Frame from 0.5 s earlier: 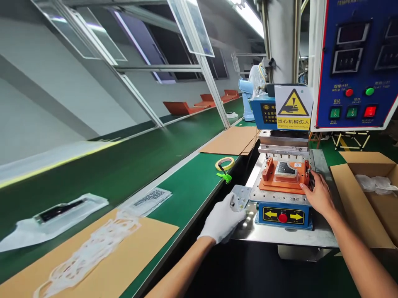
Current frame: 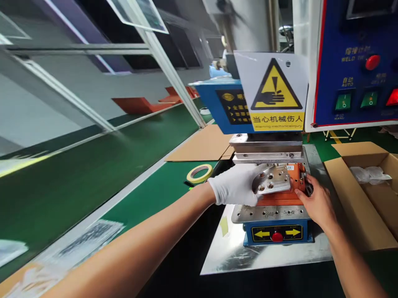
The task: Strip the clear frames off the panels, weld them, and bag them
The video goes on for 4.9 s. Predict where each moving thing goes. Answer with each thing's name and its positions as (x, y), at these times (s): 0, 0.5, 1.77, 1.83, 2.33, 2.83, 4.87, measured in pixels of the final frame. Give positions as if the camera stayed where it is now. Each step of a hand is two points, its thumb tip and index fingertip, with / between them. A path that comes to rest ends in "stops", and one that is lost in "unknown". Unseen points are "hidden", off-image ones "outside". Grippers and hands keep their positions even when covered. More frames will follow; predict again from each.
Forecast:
perforated metal plate: (271, 180) (284, 176) (286, 174) (284, 173) (271, 171) (264, 173) (261, 173)
left hand: (259, 192)/(269, 175) (271, 189)/(276, 180) (277, 194)/(281, 174) (265, 199)/(271, 177) (249, 183)/(253, 186) unknown
right hand: (299, 189)/(304, 176) (296, 191)/(302, 176) (269, 188)/(259, 179) (262, 185)/(255, 180) (248, 183)/(254, 182) (246, 183)/(252, 181) (246, 185)/(250, 180)

